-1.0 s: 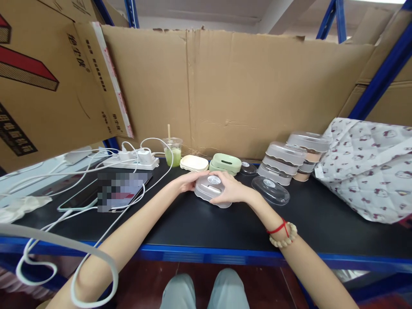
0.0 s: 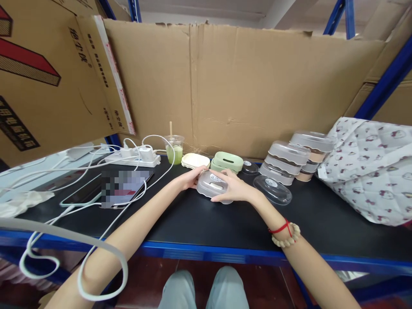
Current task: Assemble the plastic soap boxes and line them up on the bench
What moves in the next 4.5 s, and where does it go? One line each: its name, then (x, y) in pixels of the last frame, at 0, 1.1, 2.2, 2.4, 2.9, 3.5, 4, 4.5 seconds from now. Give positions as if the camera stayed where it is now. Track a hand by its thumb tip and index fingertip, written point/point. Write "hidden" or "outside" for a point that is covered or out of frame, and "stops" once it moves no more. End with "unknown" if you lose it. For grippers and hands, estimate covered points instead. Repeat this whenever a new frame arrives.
gray soap box body: (214, 188) (293, 143) (297, 144) stops
clear soap box lid: (214, 181) (295, 136) (300, 136) stops
green slotted soap box body: (228, 160) (228, 160) (215, 173) (217, 177) (226, 167) (217, 172) (216, 182) (218, 177)
cream soap box base: (196, 160) (196, 160) (196, 160) (197, 159) (196, 154) (214, 187) (214, 192) hidden
left hand: (212, 167)/(212, 177) (203, 155)/(211, 159) (207, 171)/(201, 168) (196, 166)/(200, 164) (197, 164)/(200, 164) (196, 163)/(198, 172) (211, 179)/(206, 180) (216, 177)/(213, 174)
right hand: (211, 203)/(207, 170) (288, 148)/(290, 135) (222, 184)/(219, 184) (222, 191)/(217, 170) (225, 173)/(230, 173) (219, 188)/(221, 179) (215, 200)/(213, 173) (216, 197)/(215, 168)

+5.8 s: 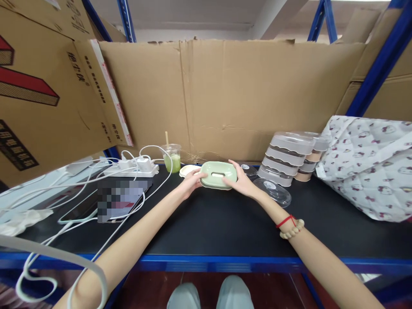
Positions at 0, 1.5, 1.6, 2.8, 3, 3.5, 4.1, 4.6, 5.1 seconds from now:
green slotted soap box body: (218, 175) (221, 198) (221, 198) (219, 194) (220, 193) (220, 195) (221, 179) (218, 183) (267, 190)
clear soap box lid: (272, 191) (260, 194) (259, 195) (220, 186) (220, 186) (221, 187) (221, 176) (217, 179) (267, 183)
left hand: (210, 175)/(207, 171) (217, 182)/(217, 188) (217, 181)/(217, 189) (219, 180)/(219, 184) (219, 180)/(219, 183) (220, 181)/(219, 183) (216, 174)/(213, 165) (215, 167)/(210, 173) (206, 180)/(205, 170)
right hand: (219, 181)/(225, 161) (247, 203)/(247, 183) (246, 204)/(244, 182) (218, 207)/(209, 178) (218, 206)/(210, 178) (216, 207)/(211, 176) (222, 169)/(226, 162) (216, 182)/(220, 168) (264, 181)/(277, 186)

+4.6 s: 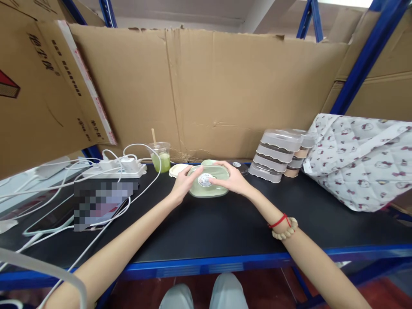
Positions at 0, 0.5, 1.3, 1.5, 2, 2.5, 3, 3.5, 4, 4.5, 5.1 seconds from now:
green slotted soap box body: (209, 182) (258, 187) (278, 189) stops
clear soap box lid: (207, 179) (258, 180) (279, 183) stops
green slotted soap box body: (210, 162) (210, 162) (210, 162) (210, 162) (216, 168) (199, 174) (203, 175) (204, 171) (205, 181) (201, 179) (203, 177)
cream soap box base: (179, 171) (185, 171) (200, 190) (202, 190) (201, 189) (201, 186) (204, 185) (207, 184) (207, 194) (203, 191) (207, 198)
left hand: (205, 165)/(201, 172) (197, 179)/(196, 169) (202, 188)/(192, 184) (205, 190)/(195, 182) (197, 178)/(194, 177) (196, 172)/(192, 162) (202, 167)/(205, 167) (200, 164)/(205, 164) (195, 171)/(207, 176) (201, 166)/(205, 169) (203, 169)/(201, 169)
right hand: (207, 181)/(211, 166) (255, 178)/(267, 183) (233, 178)/(226, 165) (218, 184)/(213, 172) (218, 175)/(214, 169) (206, 182)/(204, 174) (214, 165)/(217, 163) (215, 168)/(219, 158) (204, 192)/(204, 176) (201, 197)/(200, 172) (222, 161)/(217, 164)

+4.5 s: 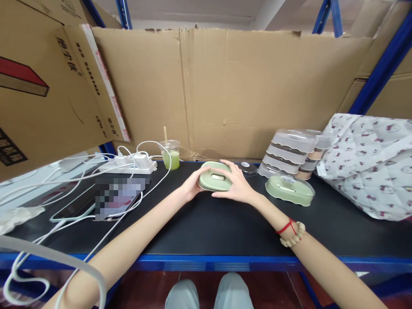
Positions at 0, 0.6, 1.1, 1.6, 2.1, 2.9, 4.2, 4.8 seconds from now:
green slotted soap box body: (216, 177) (217, 175) (221, 191) (221, 192) (222, 192) (222, 194) (242, 174) (249, 175)
cream soap box base: (214, 189) (217, 196) (220, 202) (220, 204) (221, 203) (221, 204) hidden hidden
clear soap box lid: (247, 168) (247, 168) (241, 173) (246, 175) (225, 176) (224, 186) (243, 168) (250, 169)
left hand: (210, 165)/(215, 168) (213, 168)/(210, 168) (215, 176)/(216, 182) (214, 177)/(216, 183) (206, 168)/(216, 182) (218, 175)/(218, 182) (208, 177)/(209, 174) (209, 178)/(210, 176)
right hand: (210, 195)/(210, 170) (232, 160)/(226, 163) (229, 177)/(237, 167) (233, 180)/(239, 176) (224, 186)/(219, 173) (220, 198)/(212, 184) (246, 179)/(241, 169) (276, 156)/(294, 135)

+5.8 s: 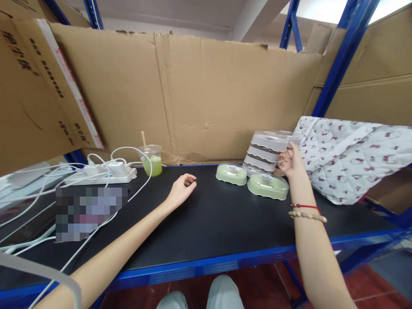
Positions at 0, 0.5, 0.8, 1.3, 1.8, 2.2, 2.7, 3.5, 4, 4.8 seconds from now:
gray soap box body: (268, 142) (270, 143) (273, 144) (269, 143) (262, 139) (257, 137) (191, 171) (196, 185) (194, 184) (184, 171)
clear soap box lid: (270, 136) (271, 136) (274, 136) (270, 136) (264, 131) (258, 127) (191, 164) (201, 175) stops
left hand: (193, 184)/(195, 181) (194, 184)/(196, 182) (193, 184)/(196, 182) (193, 184)/(196, 183) (194, 183)/(196, 183) (206, 184)/(203, 173) (185, 160)/(190, 163) (182, 168)/(198, 177) (187, 173)/(189, 176) (166, 159)/(176, 163)
right hand: (287, 144)/(288, 150) (282, 141)/(283, 144) (288, 141)/(282, 144) (280, 145)/(282, 148) unknown

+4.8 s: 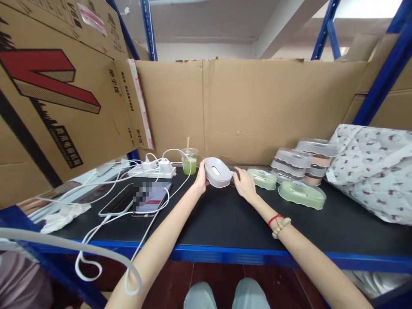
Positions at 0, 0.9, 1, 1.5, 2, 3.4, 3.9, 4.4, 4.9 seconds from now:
gray soap box body: (218, 173) (233, 172) (226, 173) (222, 182) (217, 180) (221, 179) (221, 180) stops
cream soap box base: hidden (216, 174) (211, 175) (202, 190) (193, 188) stops
green slotted soap box body: (261, 179) (261, 179) (261, 179) (261, 179) (261, 179) (254, 171) (221, 172) (206, 161) (214, 163)
clear soap box lid: (263, 174) (263, 174) (263, 174) (263, 174) (263, 174) (256, 168) (224, 170) (235, 157) (238, 172)
left hand: (205, 160)/(212, 165) (211, 160)/(213, 165) (207, 165)/(209, 167) (194, 180)/(197, 177) (215, 178)/(203, 179) (225, 184)/(226, 178) (219, 160)/(225, 163) (191, 157)/(203, 152) (197, 154)/(208, 151)
right hand: (233, 175)/(231, 169) (231, 170)/(224, 170) (224, 174)/(224, 171) (216, 190)/(222, 183) (222, 190)/(218, 183) (248, 176)/(253, 165) (223, 181)/(224, 167) (232, 161)/(234, 155) (232, 176)/(232, 170)

